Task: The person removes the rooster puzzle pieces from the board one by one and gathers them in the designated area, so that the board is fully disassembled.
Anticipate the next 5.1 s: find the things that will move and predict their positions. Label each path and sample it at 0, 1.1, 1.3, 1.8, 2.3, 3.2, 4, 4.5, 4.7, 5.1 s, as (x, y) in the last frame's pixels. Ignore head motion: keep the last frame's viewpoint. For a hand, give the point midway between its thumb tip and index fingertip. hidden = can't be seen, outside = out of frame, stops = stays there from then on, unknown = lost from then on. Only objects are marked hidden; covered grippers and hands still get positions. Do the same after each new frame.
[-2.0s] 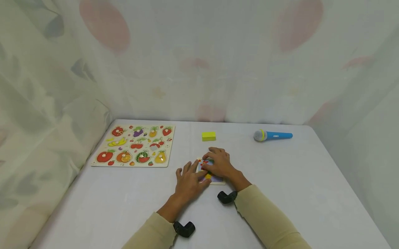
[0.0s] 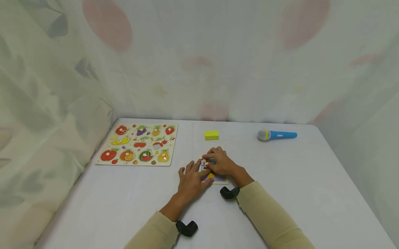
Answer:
rooster head puzzle piece: (206, 163) (229, 153) (236, 153) (251, 155) (257, 159) stops
right hand: (200, 162) (226, 152) (233, 152) (249, 154) (255, 157) (253, 159) (241, 147) (224, 149) (220, 151) (215, 157)

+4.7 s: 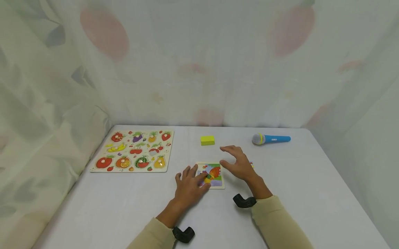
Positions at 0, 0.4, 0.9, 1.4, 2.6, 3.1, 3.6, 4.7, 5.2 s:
light blue puzzle piece: (210, 167) (210, 167) (210, 167) (210, 167) (210, 167) (210, 167) (210, 167) (218, 162) (231, 157)
right hand: (216, 155) (211, 161) (208, 164) (205, 166) (204, 168) (207, 166) (206, 167) (214, 162) (227, 159)

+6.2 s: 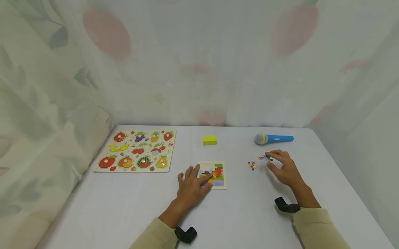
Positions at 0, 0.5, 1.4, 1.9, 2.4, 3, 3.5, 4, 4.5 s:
right hand: (263, 159) (267, 162) (269, 162) (262, 152) (243, 149) (222, 152) (216, 160) (213, 166) (212, 169)

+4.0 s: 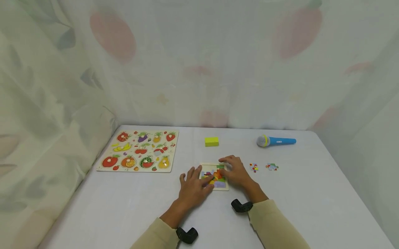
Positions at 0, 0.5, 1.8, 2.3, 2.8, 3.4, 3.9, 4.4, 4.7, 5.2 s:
green and red puzzle piece: (220, 169) (221, 168) (221, 169) (226, 163) (240, 160) (267, 160) (281, 164) (289, 166) stops
right hand: (215, 167) (214, 170) (216, 169) (222, 163) (238, 160) (266, 160) (280, 162) (289, 164) stops

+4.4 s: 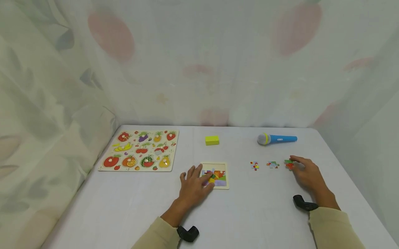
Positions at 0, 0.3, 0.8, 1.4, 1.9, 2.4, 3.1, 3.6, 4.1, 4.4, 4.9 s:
right hand: (289, 162) (290, 163) (291, 163) (286, 157) (266, 152) (241, 153) (215, 161) (206, 167) (201, 172) stops

